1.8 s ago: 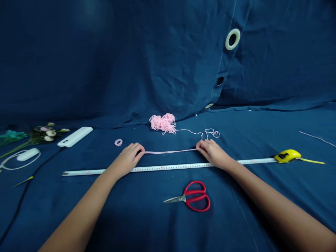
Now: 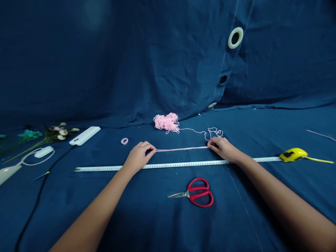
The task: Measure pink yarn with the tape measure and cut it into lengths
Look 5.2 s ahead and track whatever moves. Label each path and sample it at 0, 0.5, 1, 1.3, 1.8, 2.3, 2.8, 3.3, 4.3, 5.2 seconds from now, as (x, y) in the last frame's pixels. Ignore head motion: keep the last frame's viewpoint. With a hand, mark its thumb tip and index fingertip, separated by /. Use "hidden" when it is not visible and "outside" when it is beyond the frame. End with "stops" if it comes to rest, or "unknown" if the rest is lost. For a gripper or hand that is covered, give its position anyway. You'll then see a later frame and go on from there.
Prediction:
folded length of pink yarn: (182, 149) (181, 149) (175, 150) (161, 151) (168, 148) (163, 151) (166, 149) (183, 161) (173, 157) (166, 158)
left hand: (156, 150)/(156, 152) (156, 150)/(157, 149) (155, 148)/(154, 151) (156, 150)/(155, 152) (147, 145)/(147, 147) (141, 142)/(141, 144) (140, 142)/(140, 144) (177, 156)/(179, 144) (203, 161)/(199, 145) (186, 166)/(186, 177)
right hand: (208, 145)/(209, 148) (209, 146)/(207, 146) (192, 146)/(189, 141) (161, 149)/(167, 156) (189, 150)/(193, 156) (186, 159)/(183, 167) (191, 156)/(202, 161) (192, 156)/(201, 165) (195, 161)/(202, 167) (189, 168)/(193, 177)

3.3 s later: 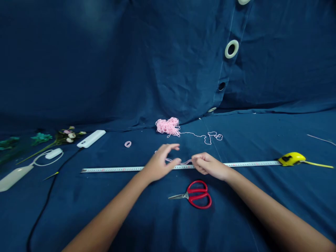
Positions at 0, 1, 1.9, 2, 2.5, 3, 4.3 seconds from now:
folded length of pink yarn: (183, 163) (173, 159) (167, 160) (166, 160) (170, 174) (170, 171) (164, 160)
red-handled scissors: (192, 195) (192, 195) (192, 195) (192, 195) (189, 193) (185, 177) (187, 173)
left hand: (177, 158)/(179, 147) (201, 163)/(197, 148) (186, 168)/(185, 178) (184, 165)/(184, 174) (173, 155)/(175, 161) (166, 150)/(167, 156) (177, 166)/(181, 167)
right hand: (191, 159)/(200, 167) (194, 163)/(200, 169) (188, 170)/(192, 178) (189, 169)/(194, 176) (196, 201)/(190, 190) (188, 187)/(185, 182) (191, 164)/(182, 185)

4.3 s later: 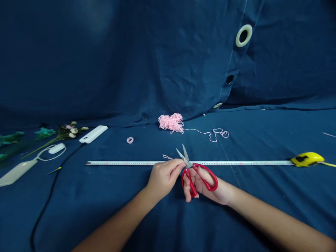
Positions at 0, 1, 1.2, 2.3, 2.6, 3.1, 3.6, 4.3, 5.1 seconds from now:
folded length of pink yarn: (167, 157) (163, 164) (163, 162) (163, 166) (159, 186) (153, 189) (151, 184) (174, 172) (180, 155)
red-handled scissors: (192, 172) (202, 160) (191, 175) (188, 184) (185, 188) (176, 181) (167, 171) (194, 174) (200, 167)
left hand: (181, 165)/(185, 165) (156, 141)/(159, 146) (157, 140)/(159, 145) (147, 133)/(149, 139) (136, 168)/(135, 179) (136, 179)/(139, 190) (132, 180)/(136, 188) (173, 176)/(174, 177) (175, 155)/(167, 165)
right hand: (197, 163)/(187, 186) (209, 155)/(195, 171) (189, 180)/(194, 182) (191, 162)/(184, 202) (185, 168)/(182, 207) (175, 163)/(172, 198) (167, 155)/(162, 182) (198, 168)/(185, 185) (206, 160)/(192, 180)

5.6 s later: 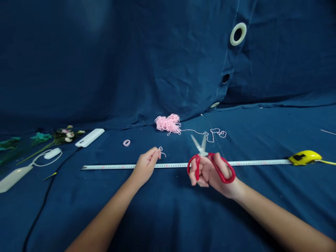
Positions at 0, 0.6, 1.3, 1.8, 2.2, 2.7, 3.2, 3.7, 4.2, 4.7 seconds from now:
folded length of pink yarn: (161, 152) (160, 164) (177, 172) (175, 164) (172, 181) (178, 176) (172, 174) (167, 172) (165, 170) (165, 167)
red-handled scissors: (206, 160) (197, 172) (187, 182) (197, 171) (189, 182) (189, 183) (188, 183) (193, 178) (185, 199) (184, 196)
left hand: (159, 151)/(159, 161) (159, 155)/(150, 165) (178, 177)/(168, 190) (170, 160)/(162, 174) (177, 166)/(183, 166) (180, 171)/(184, 176) (179, 174)/(175, 185) (169, 157)/(169, 164) (164, 152)/(169, 161) (151, 157)/(157, 145)
right hand: (219, 150)/(194, 172) (204, 152)/(192, 188) (193, 161)/(181, 198) (204, 164)/(187, 187) (192, 181)/(188, 199) (196, 183)/(184, 196) (193, 182)/(184, 196) (190, 183)/(190, 188) (191, 205)/(184, 199) (191, 202)/(182, 195)

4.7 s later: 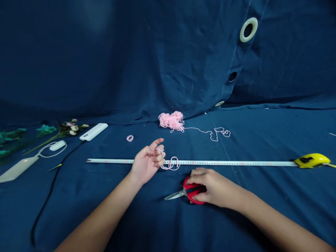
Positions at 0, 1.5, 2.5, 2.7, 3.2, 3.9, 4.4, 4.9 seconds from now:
folded length of pink yarn: (170, 163) (182, 176) (183, 155) (183, 153) (189, 152) (177, 157) (132, 168) (133, 173)
red-handled scissors: (188, 192) (179, 193) stops
left hand: (156, 153)/(162, 141) (184, 181)/(193, 169) (166, 154)/(164, 163) (163, 153)/(163, 162) (164, 152)/(165, 158) (146, 165)/(149, 166) (97, 171)/(101, 175) (100, 178)/(101, 180)
right hand: (194, 198)/(185, 191) (185, 181)/(192, 188) (202, 155)/(205, 162) (205, 154)/(207, 159) (214, 153)/(216, 158) (206, 151)/(213, 158) (163, 164)/(168, 171) (167, 167)/(171, 175)

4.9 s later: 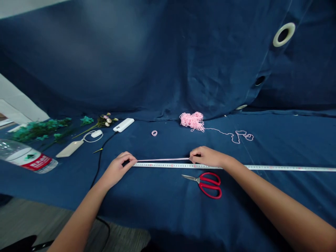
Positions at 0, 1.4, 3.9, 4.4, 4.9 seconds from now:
folded length of pink yarn: (163, 160) (162, 162) (222, 143) stops
yellow tape measure: (302, 168) (302, 168) (271, 153) (247, 151) hidden
left hand: (137, 160)/(136, 163) (134, 161)/(133, 163) (174, 154)/(173, 154) (204, 165)/(194, 171) (191, 149)/(192, 141)
right hand: (192, 159)/(196, 165) (190, 163)/(194, 166) (256, 152)/(260, 158) (238, 148)/(239, 155) unknown

